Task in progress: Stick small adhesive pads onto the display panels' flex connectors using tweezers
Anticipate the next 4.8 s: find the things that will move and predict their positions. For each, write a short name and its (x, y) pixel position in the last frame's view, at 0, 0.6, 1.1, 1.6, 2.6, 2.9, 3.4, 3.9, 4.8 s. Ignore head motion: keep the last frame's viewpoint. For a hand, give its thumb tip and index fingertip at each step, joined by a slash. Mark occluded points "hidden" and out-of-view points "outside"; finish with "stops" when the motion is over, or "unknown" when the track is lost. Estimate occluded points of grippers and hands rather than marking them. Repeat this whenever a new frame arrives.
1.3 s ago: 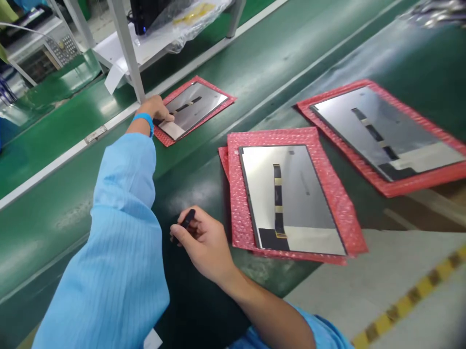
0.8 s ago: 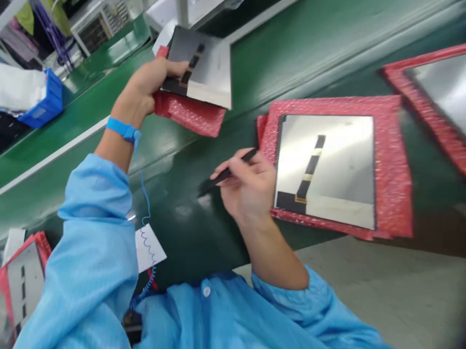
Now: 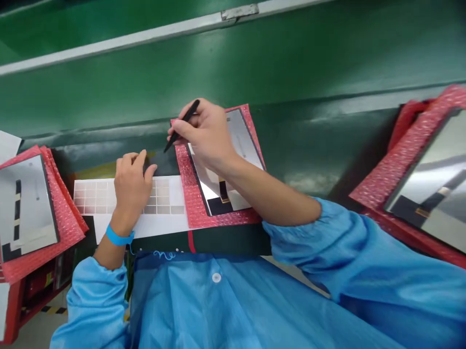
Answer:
black tweezers: (182, 125) (169, 128) (170, 129) (252, 135) (269, 160) (268, 160) (273, 158) (227, 172) (194, 183)
small yellow tape piece: hidden (157, 156) (157, 156) (226, 169) (238, 193) (234, 195) (232, 198) (232, 198) hidden
left hand: (153, 167)/(151, 157) (156, 170)/(150, 155) (157, 170)/(152, 155) (158, 163)/(155, 148) (220, 211)/(228, 193) (223, 212)/(232, 194) (240, 219)/(242, 194) (173, 214)/(172, 191) (168, 209)/(168, 191)
right hand: (168, 123)/(184, 120) (154, 126)/(171, 126) (158, 128)/(167, 126) (233, 128)/(251, 129) (238, 168)/(274, 166) (243, 165)/(270, 164) (254, 159)/(270, 159) (210, 172)/(230, 171) (175, 190)/(196, 181)

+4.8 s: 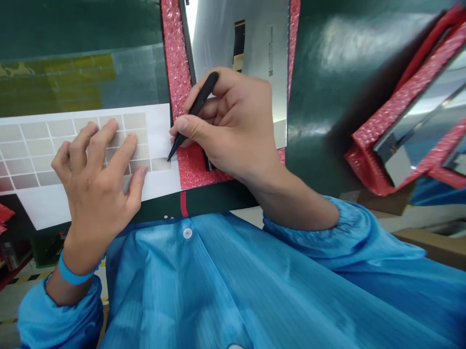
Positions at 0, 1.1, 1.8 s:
black tweezers: (193, 115) (309, 62) (301, 67)
small grey adhesive pad: (161, 164) (233, 143) (222, 151)
left hand: (141, 169)/(139, 141) (214, 167)/(226, 143) (212, 168)/(223, 144)
right hand: (162, 129)/(190, 115) (258, 87)/(301, 80) (260, 85)/(306, 76)

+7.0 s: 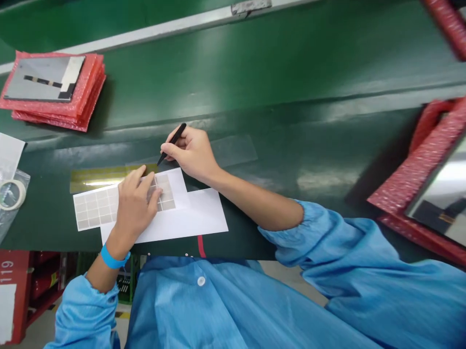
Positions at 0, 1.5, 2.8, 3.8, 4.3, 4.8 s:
black tweezers: (172, 143) (208, 104) outside (334, 149) (327, 155) (326, 155)
display panel on red bubble wrap: (451, 24) (451, 24) outside (269, 147) stops
small yellow tape piece: hidden hidden hidden (322, 175) (296, 166) (290, 168)
left hand: (158, 190)/(155, 176) (167, 190)/(150, 156) outside (225, 178)/(216, 169) (243, 196)/(250, 171) (247, 199)/(255, 174)
right hand: (160, 147)/(167, 146) (190, 97)/(201, 113) outside (311, 141)/(319, 148) (300, 151)/(314, 160) (284, 154)/(321, 170)

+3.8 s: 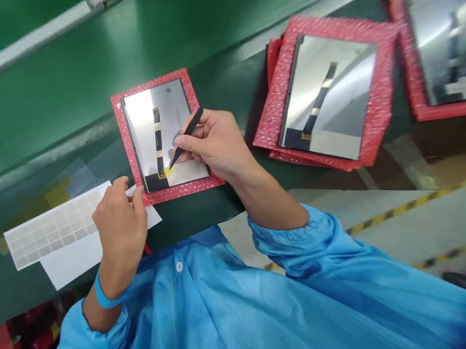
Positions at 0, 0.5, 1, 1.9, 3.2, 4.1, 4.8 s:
black tweezers: (186, 138) (182, 145) (182, 146) (183, 146) (118, 152) (103, 177) (94, 186)
small yellow tape piece: (168, 172) (156, 167) (159, 167) (166, 171) (138, 192) hidden hidden
small grey adhesive pad: hidden hidden hidden hidden hidden (109, 202) (100, 210)
left hand: (137, 186)/(131, 178) (162, 193)/(155, 171) (165, 195)/(160, 171) (165, 199)/(172, 177) (73, 203)/(71, 189) (110, 223)/(101, 203) (111, 223)/(102, 201)
right hand: (163, 140)/(182, 138) (160, 151)/(183, 149) (156, 155)/(188, 156) (154, 154)/(189, 156) (103, 164)/(121, 156) (89, 186)/(105, 178) (73, 200)/(100, 181)

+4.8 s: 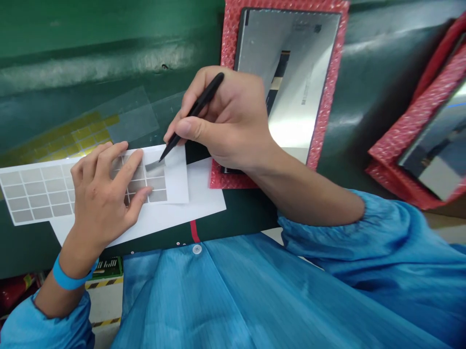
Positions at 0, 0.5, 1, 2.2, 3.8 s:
black tweezers: (191, 116) (338, 99) (346, 88) (343, 90) (332, 90)
small grey adhesive pad: (154, 166) (263, 152) (266, 145) (253, 150) (247, 143)
left hand: (147, 188)/(144, 154) (212, 176)/(228, 157) (230, 171)/(251, 144) (227, 172)/(248, 152) unknown
right hand: (155, 129)/(185, 116) (309, 94)/(328, 99) (305, 85)/(337, 95) (290, 98)/(335, 102) (342, 70)/(347, 80)

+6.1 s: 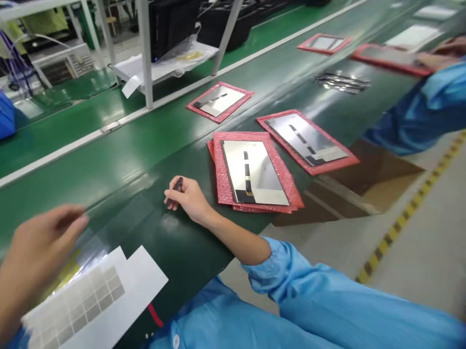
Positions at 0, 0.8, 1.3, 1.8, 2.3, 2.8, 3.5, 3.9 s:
black tweezers: (175, 188) (200, 180) (220, 174) (233, 183) (117, 224) (94, 231) (91, 232) (145, 212)
display panel on red bubble wrap: (220, 101) hidden hidden (148, 214) (160, 223) stops
small yellow tape piece: hidden hidden hidden hidden hidden (93, 257) (91, 260) (141, 237)

